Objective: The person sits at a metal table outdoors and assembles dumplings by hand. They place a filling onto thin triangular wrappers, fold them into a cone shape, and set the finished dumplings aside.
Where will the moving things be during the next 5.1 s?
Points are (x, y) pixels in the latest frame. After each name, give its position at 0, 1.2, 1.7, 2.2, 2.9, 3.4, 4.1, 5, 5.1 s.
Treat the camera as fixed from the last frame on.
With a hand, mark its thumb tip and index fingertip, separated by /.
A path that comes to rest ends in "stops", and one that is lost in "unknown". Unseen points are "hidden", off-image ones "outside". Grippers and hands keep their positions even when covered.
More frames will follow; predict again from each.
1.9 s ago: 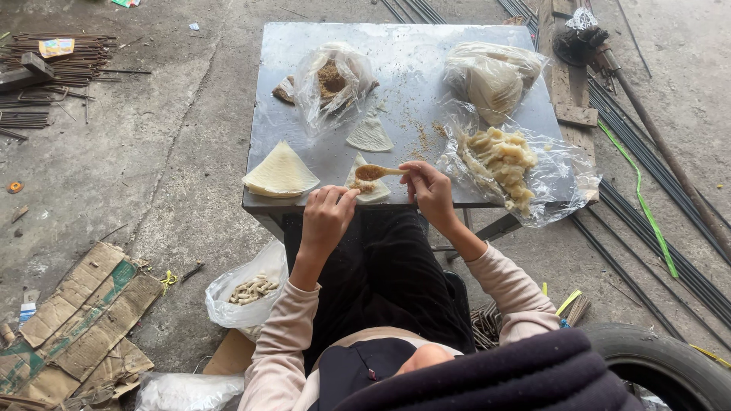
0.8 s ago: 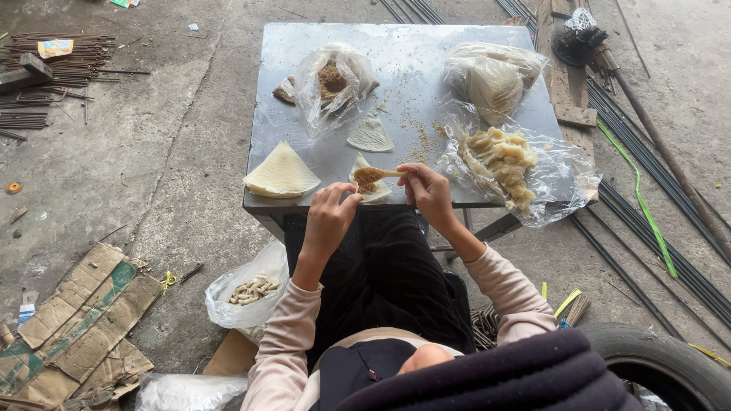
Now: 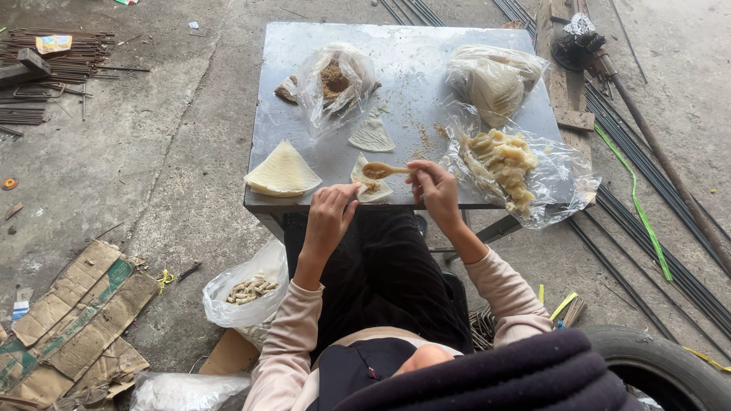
wooden spoon: (386, 170) (416, 162) stops
thin triangular wrapper: (370, 184) (365, 178) (362, 181) (359, 179) (358, 177) (357, 176) (355, 175) (351, 170) (351, 169)
left hand: (357, 202)/(358, 183) (361, 204)/(362, 194) (359, 199)/(357, 193) (356, 188)/(352, 179) (356, 188)/(352, 183) (356, 184)/(352, 180) (353, 180)/(350, 174) (350, 176)/(346, 168) (350, 175)/(347, 166)
right hand: (421, 170)/(409, 165) (375, 205)/(373, 186) (368, 209)/(369, 193) (364, 187)/(367, 184) (366, 185)/(363, 183) (362, 186)/(361, 178) (361, 178)/(358, 171) (361, 172)/(355, 167) (361, 172)/(355, 164)

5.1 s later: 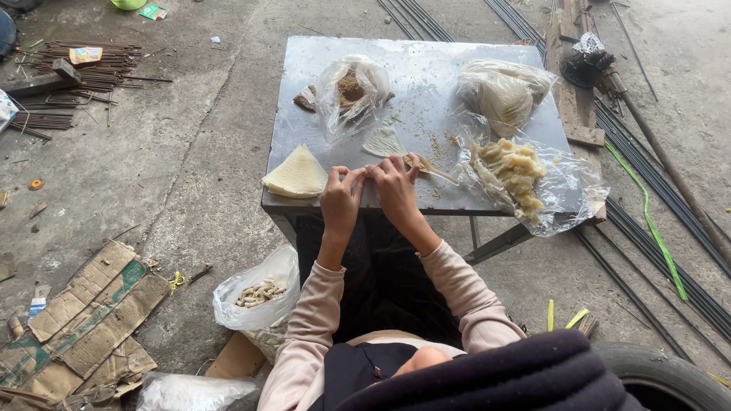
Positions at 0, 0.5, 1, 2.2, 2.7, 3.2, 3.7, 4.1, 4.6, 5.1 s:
wooden spoon: (429, 168) (429, 168) (429, 168) (429, 168) (426, 171) (439, 167) (452, 168) (421, 184) (411, 187) (422, 197)
thin triangular wrapper: (383, 140) (383, 140) (383, 140) (383, 140) (390, 146) (386, 133) (393, 162) (400, 190) stops
left hand: (363, 178)/(361, 170) (362, 179)/(362, 168) (364, 178)/(361, 165) (278, 258)/(280, 249) (383, 162)/(386, 145) (386, 145)/(381, 144) (400, 83)/(399, 88) (391, 209)/(392, 200) (399, 210)/(398, 204) (399, 210)/(396, 205)
right hand: (374, 176)/(368, 168) (373, 170)/(368, 166) (373, 171)/(367, 162) (469, 206)/(466, 197) (443, 185)/(450, 173) (459, 179)/(459, 174) (470, 186)/(469, 181) (442, 198)/(441, 191) (431, 198)/(429, 189) (432, 208)/(431, 199)

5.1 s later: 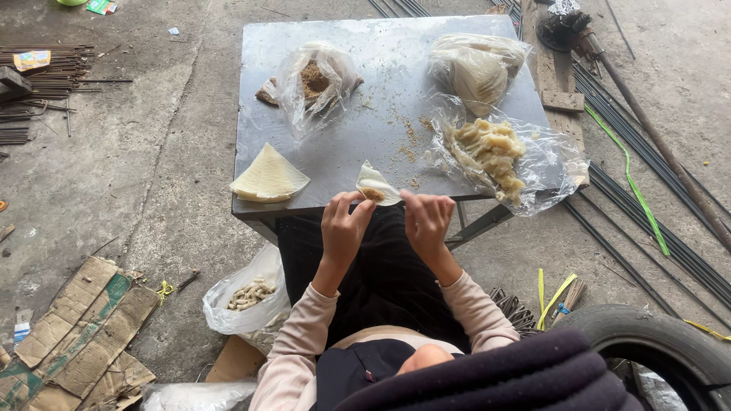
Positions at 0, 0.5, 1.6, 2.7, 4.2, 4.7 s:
wooden spoon: (396, 191) (410, 162) stops
thin triangular wrapper: (376, 187) (377, 189) (372, 185) (368, 179) (365, 174) (363, 171)
left hand: (374, 206)/(370, 202) (375, 208)/(371, 190) (368, 203)/(364, 199) (364, 189)/(362, 187) (362, 177)/(358, 175) (362, 174)/(357, 171)
right hand: (409, 200)/(406, 191) (412, 195)/(418, 190) (379, 205)/(379, 197) (369, 192)/(372, 188) (370, 180)/(369, 176) (372, 177)/(367, 170)

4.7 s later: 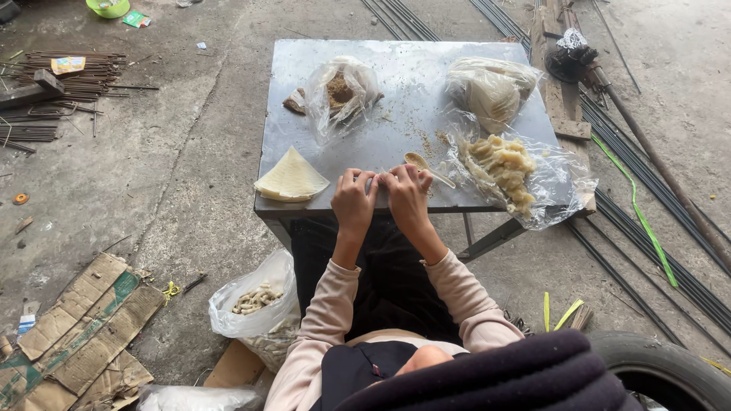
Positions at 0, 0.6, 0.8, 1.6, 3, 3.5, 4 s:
left hand: (377, 179)/(372, 177) (377, 177)/(372, 171) (376, 178)/(373, 168) (376, 174)/(378, 169) (247, 263)/(248, 266) (303, 194)/(297, 185) (357, 226)/(356, 224)
right hand: (387, 183)/(382, 176) (385, 177)/(384, 172) (385, 177)/(383, 169) (387, 174)/(380, 171) (443, 231)/(446, 213) (445, 234)/(445, 218) (378, 236)/(384, 216)

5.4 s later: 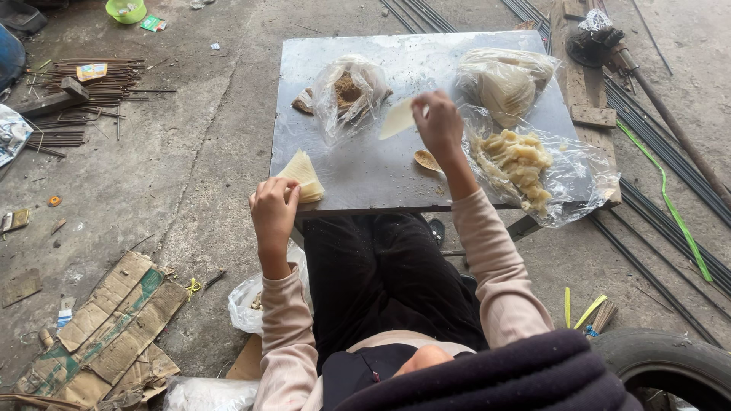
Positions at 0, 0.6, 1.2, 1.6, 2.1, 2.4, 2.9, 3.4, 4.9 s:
thin triangular wrapper: (399, 118) (387, 136) stops
thin triangular wrapper: hidden hidden (374, 121) (385, 143) (394, 158) stops
thin triangular wrapper: hidden hidden hidden hidden hidden hidden (356, 190) (387, 175) (397, 176)
left hand: (299, 188)/(295, 186) (300, 186)/(295, 183) (342, 195)/(328, 177) (303, 199)/(293, 190) (299, 204)/(293, 195) (302, 200)/(297, 196) (339, 211)/(329, 197) (308, 198)/(303, 191) (377, 203)/(375, 188)
right hand: (413, 105)/(413, 106) (401, 153)/(396, 141) (381, 136)/(384, 133) (398, 156)/(396, 154) (385, 181)/(381, 154) (355, 207)/(346, 190) (366, 180)/(368, 176) (401, 186)/(402, 181) (411, 204)/(407, 199)

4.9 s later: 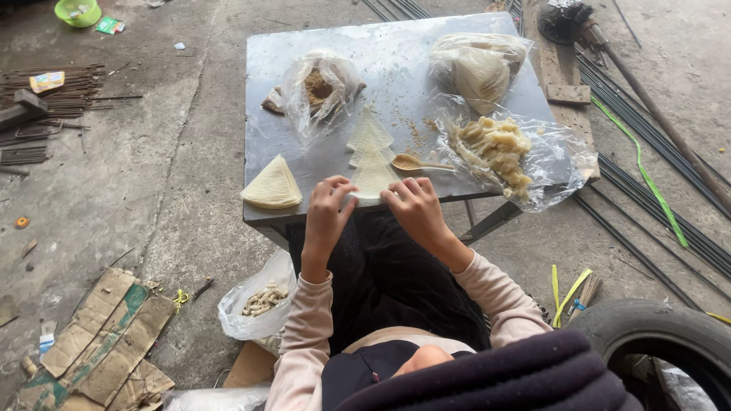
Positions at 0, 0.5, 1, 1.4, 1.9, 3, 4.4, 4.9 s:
left hand: (356, 200)/(352, 185) (349, 208)/(343, 196) (280, 203)/(272, 196) (279, 190)/(274, 186) (294, 202)/(289, 199) (302, 226)/(300, 217) unknown
right hand: (389, 200)/(385, 194) (392, 208)/(389, 193) (430, 192)/(429, 184) (447, 211)/(444, 202) (522, 195)/(524, 171) (513, 202)/(503, 185) (721, 307)/outside (325, 315)/(319, 291)

